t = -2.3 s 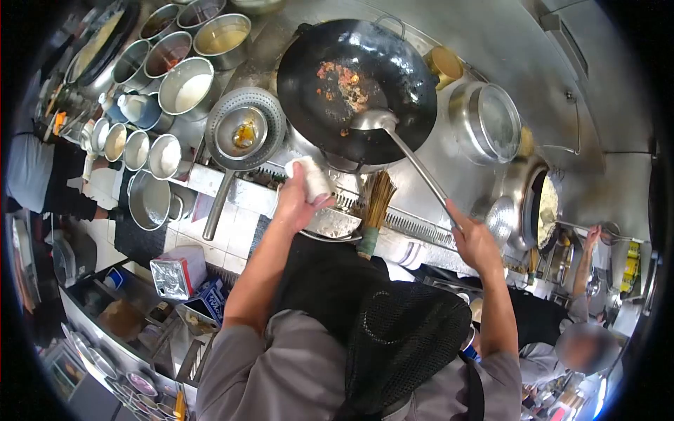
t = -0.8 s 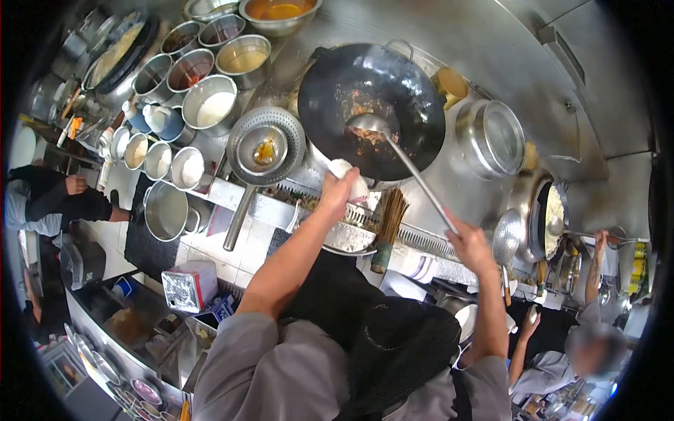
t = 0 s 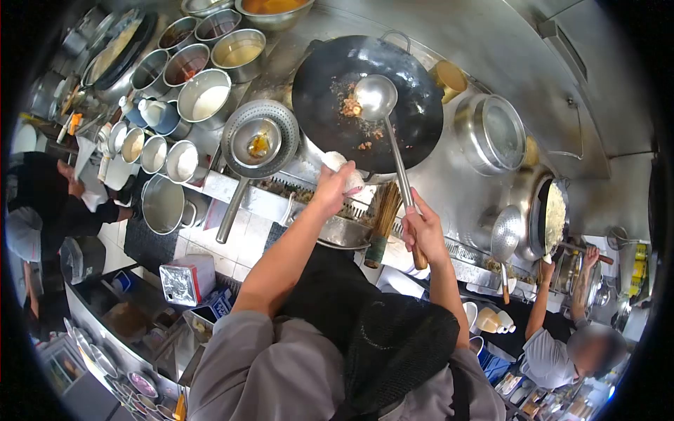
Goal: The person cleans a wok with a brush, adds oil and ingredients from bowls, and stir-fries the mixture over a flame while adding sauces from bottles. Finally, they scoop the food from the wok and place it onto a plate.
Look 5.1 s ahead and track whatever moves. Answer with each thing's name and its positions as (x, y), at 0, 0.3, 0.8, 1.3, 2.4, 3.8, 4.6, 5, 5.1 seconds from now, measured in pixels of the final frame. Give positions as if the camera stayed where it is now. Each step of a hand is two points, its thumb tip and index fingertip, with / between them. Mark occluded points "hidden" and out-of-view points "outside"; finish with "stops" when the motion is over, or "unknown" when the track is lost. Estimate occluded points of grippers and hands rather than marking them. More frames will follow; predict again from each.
long steel ladle with wooden handle: (395, 151) (384, 149) (381, 146) (396, 128) (388, 163) (395, 148) (400, 142) (385, 145) (384, 144)
folded white cloth: (343, 172) (343, 172) (343, 172) (343, 171) (345, 173) (339, 170) (316, 181) (271, 216) (271, 214)
left hand: (351, 160)/(343, 156) (351, 160)/(346, 155) (350, 160)/(343, 156) (350, 161)/(346, 155) (350, 163)/(340, 158) (348, 161)/(340, 156) (320, 169)/(315, 164) (274, 208)/(265, 199) (276, 209)/(265, 200)
right hand: (410, 205)/(411, 188) (401, 198)/(401, 181) (397, 197)/(399, 179) (396, 179)/(405, 158) (413, 224)/(411, 190) (428, 198)/(426, 172) (413, 187)/(418, 168) (402, 192)/(403, 178) (399, 191)/(400, 176)

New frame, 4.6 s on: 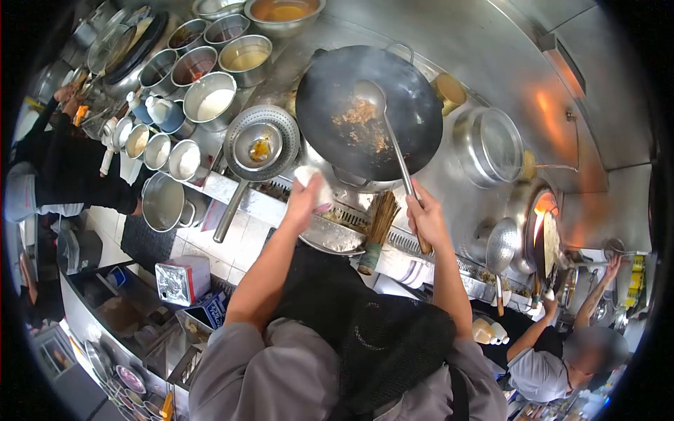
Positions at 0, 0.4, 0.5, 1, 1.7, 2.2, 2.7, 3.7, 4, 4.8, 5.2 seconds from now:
long steel ladle with wooden handle: (397, 151) (383, 153) (382, 152) (390, 144) (404, 155) (402, 169) (424, 166) (392, 178) (433, 169) (214, 82) (174, 70)
folded white cloth: (314, 186) (269, 219) (269, 217) (271, 210) (272, 207) (270, 213) stops
left hand: (318, 174)/(314, 169) (272, 211)/(263, 202) (274, 212)/(264, 203) (276, 214)/(259, 198) (284, 209)/(263, 192) (359, 206)/(358, 171) (361, 212)/(355, 181) (294, 254)/(284, 239) (286, 261)/(276, 247) (167, 149)/(142, 141) (174, 119)/(140, 109)
right hand: (408, 195)/(414, 177) (397, 200)/(399, 186) (395, 198)/(396, 184) (397, 179)/(400, 167) (413, 191)/(414, 176) (432, 214)/(430, 194) (446, 216)/(447, 199) (406, 216)/(405, 198) (451, 227)/(454, 207) (236, 119)/(245, 100) (202, 85)/(188, 82)

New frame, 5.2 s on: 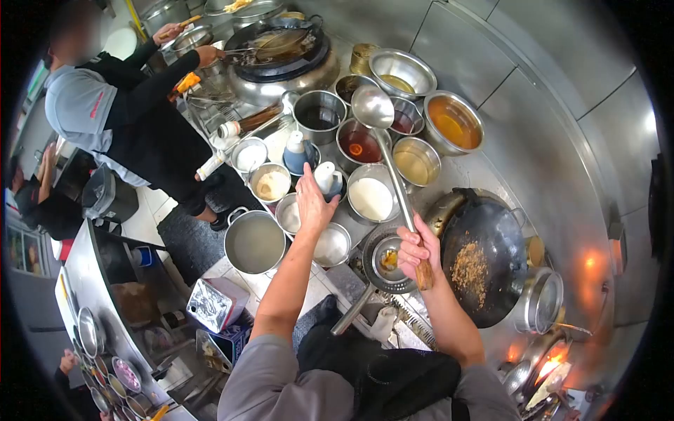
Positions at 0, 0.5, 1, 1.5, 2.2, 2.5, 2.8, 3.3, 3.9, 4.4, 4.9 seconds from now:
long steel ladle with wooden handle: (393, 171) (415, 156) (425, 149) (511, 270) (518, 346) (502, 331) (495, 311) (504, 305) (501, 339) (486, 321) (500, 320)
left hand: (336, 195)/(304, 162) (339, 195)/(314, 164) (335, 202)/(298, 172) (396, 277)/(392, 250) (453, 339)/(470, 320) (455, 342)/(472, 322) (452, 343)/(472, 323) (450, 346)/(469, 325) (450, 348)/(470, 326) (404, 293)/(408, 277) (385, 263)/(371, 247)
right hand: (420, 215)/(407, 201) (415, 180)/(424, 168) (429, 174)/(430, 163) (511, 312)/(512, 294) (525, 387)/(527, 371) (499, 358)/(507, 343) (489, 352)/(497, 337) (491, 340)/(500, 325) (502, 385)/(510, 368) (475, 360)/(478, 347) (485, 348)/(495, 336)

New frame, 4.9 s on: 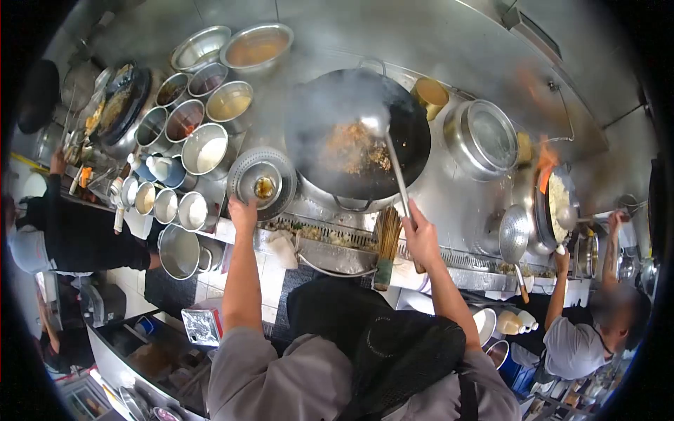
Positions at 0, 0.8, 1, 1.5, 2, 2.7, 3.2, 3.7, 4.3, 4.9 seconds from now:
long steel ladle with wooden handle: (399, 177) (378, 185) (248, 251) (196, 282) (190, 284) (174, 305) (353, 218) (428, 205) (423, 181) (408, 204)
small steel bowl: (260, 184) (220, 270) (205, 313) (190, 358) (178, 348) (162, 284) (262, 184) (342, 143) (298, 153) outside
left hand: (253, 197)/(234, 192) (221, 289)/(218, 291) (209, 330)/(209, 333) (196, 371)/(197, 375) (183, 362)/(184, 366) (162, 293)/(162, 297) (250, 202)/(246, 204) (331, 146)/(323, 141) (285, 177)/(277, 175) outside
right hand: (403, 218)/(410, 199) (406, 261)/(408, 233) (310, 302)/(299, 274) (211, 300)/(210, 282) (203, 301)/(205, 286) (209, 328)/(201, 306) (405, 292)/(400, 256) (442, 265)/(450, 239) (438, 227)/(441, 207) (470, 228)/(456, 215)

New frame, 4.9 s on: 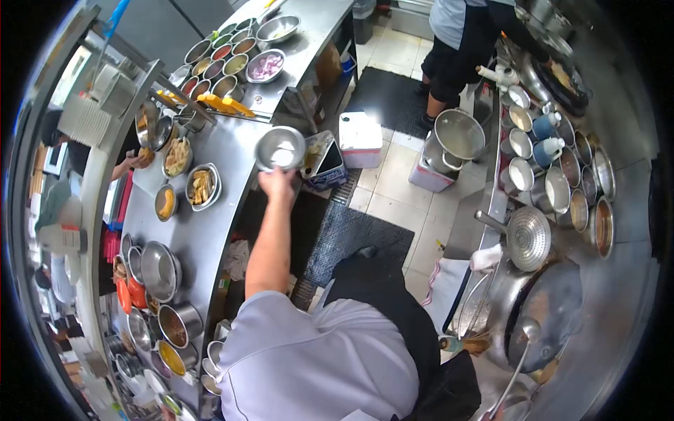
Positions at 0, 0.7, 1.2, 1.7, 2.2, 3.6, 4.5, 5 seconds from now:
long steel ladle with wooden handle: (520, 364) (511, 356) (540, 341) (545, 355) (581, 149) (581, 288) (574, 301) (594, 165)
blue sauce bottle with white top: (549, 151) (549, 151) (549, 151) (549, 151) (549, 152) (544, 187) (568, 179) (545, 149)
left hand: (279, 158)/(275, 159) (487, 311)/(509, 306) (499, 323)/(522, 325) (530, 225)/(543, 209) (547, 166)/(547, 135) (554, 204)/(561, 182) (574, 198)/(578, 167) (555, 156)/(555, 130)
right hand: (495, 410)/(508, 398) (492, 360)/(500, 364) (512, 362)/(525, 359) (503, 378)/(521, 375) (576, 169)/(580, 167) (551, 326)/(558, 320) (546, 321)/(553, 322) (588, 174)/(592, 178)

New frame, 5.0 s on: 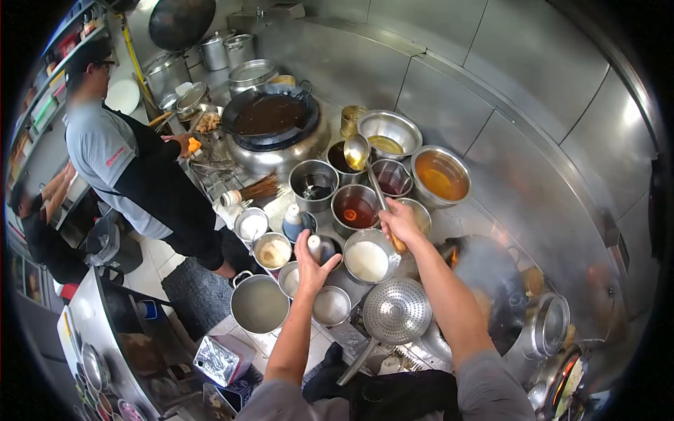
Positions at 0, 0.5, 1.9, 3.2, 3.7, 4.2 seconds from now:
long steel ladle with wooden handle: (376, 186) (365, 183) (488, 353) (490, 336) (490, 357) (498, 367)
blue sauce bottle with white top: (295, 222) (295, 222) (372, 292) (268, 227) (291, 207) (318, 233)
left hand: (333, 253)/(304, 230) (302, 233)/(272, 215) (390, 293)/(385, 259) (282, 218)/(251, 205) (311, 211)/(282, 194) (443, 357)/(451, 346)
right hand: (381, 213)/(387, 196) (365, 200)/(371, 190) (474, 400)/(485, 384) (476, 372)/(486, 360) (502, 401)/(502, 384) (480, 409)/(493, 396)

